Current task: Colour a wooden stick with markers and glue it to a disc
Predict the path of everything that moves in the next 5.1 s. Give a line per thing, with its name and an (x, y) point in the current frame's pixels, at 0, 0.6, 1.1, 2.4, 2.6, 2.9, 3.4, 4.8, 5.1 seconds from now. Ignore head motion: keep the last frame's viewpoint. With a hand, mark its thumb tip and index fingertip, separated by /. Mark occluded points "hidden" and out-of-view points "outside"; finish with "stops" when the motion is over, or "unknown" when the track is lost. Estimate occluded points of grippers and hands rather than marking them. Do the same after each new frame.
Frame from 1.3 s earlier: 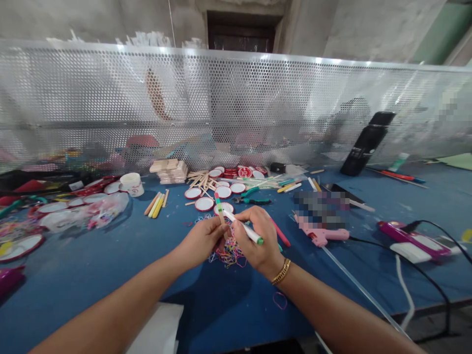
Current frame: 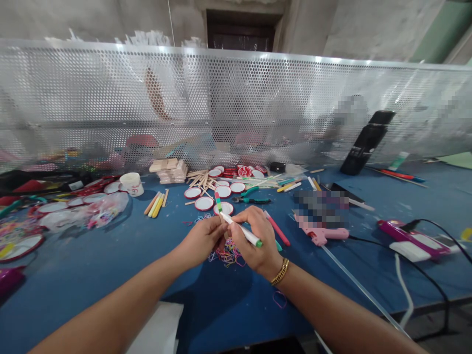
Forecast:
white marker with green end: (242, 229) (241, 229) (243, 227) (231, 226) (231, 226) (231, 227) (231, 227) (229, 226) (231, 219)
pink glue gun: (316, 233) (316, 233) (316, 233) (317, 230) (317, 229) (310, 219) (303, 206) (307, 225) (307, 225)
left hand: (233, 222)/(226, 238) (233, 222)/(225, 238) (234, 222)/(226, 237) (229, 213)/(228, 222) (229, 213)/(229, 222) (229, 213)/(228, 223) stops
right hand: (236, 224)/(234, 226) (236, 224)/(234, 225) (236, 222)/(236, 223) (275, 220)/(262, 204) (323, 233)/(318, 225) (313, 224)/(308, 224) (299, 218)/(297, 222) (235, 232)/(230, 235) (233, 230)/(229, 234)

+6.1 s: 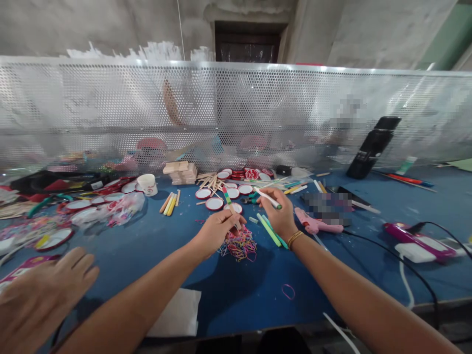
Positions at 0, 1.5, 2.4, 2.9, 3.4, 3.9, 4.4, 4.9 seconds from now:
wooden stick with coloured stripes: (230, 205) (248, 201) stops
left hand: (244, 214)/(244, 224) (259, 208)/(256, 218) stops
right hand: (263, 197)/(261, 193) (264, 198)/(265, 206) stops

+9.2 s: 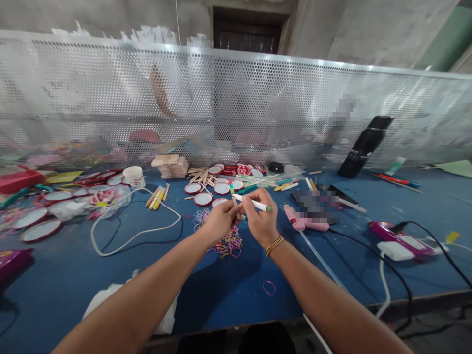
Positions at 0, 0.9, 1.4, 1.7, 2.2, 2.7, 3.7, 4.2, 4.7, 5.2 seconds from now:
left hand: (249, 203)/(240, 216) (245, 204)/(241, 213) (245, 204)/(241, 213) (245, 204)/(241, 214) (245, 204)/(242, 214) (246, 204)/(243, 215) (245, 203)/(241, 214) (245, 204)/(241, 214) (242, 203)/(241, 213) (238, 204)/(238, 207)

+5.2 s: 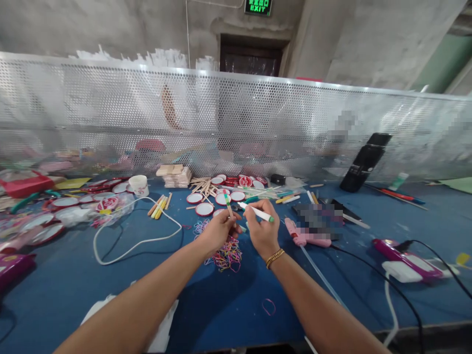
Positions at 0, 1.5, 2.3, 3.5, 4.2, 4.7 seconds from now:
right hand: (249, 207)/(250, 211) (241, 212)/(241, 215) stops

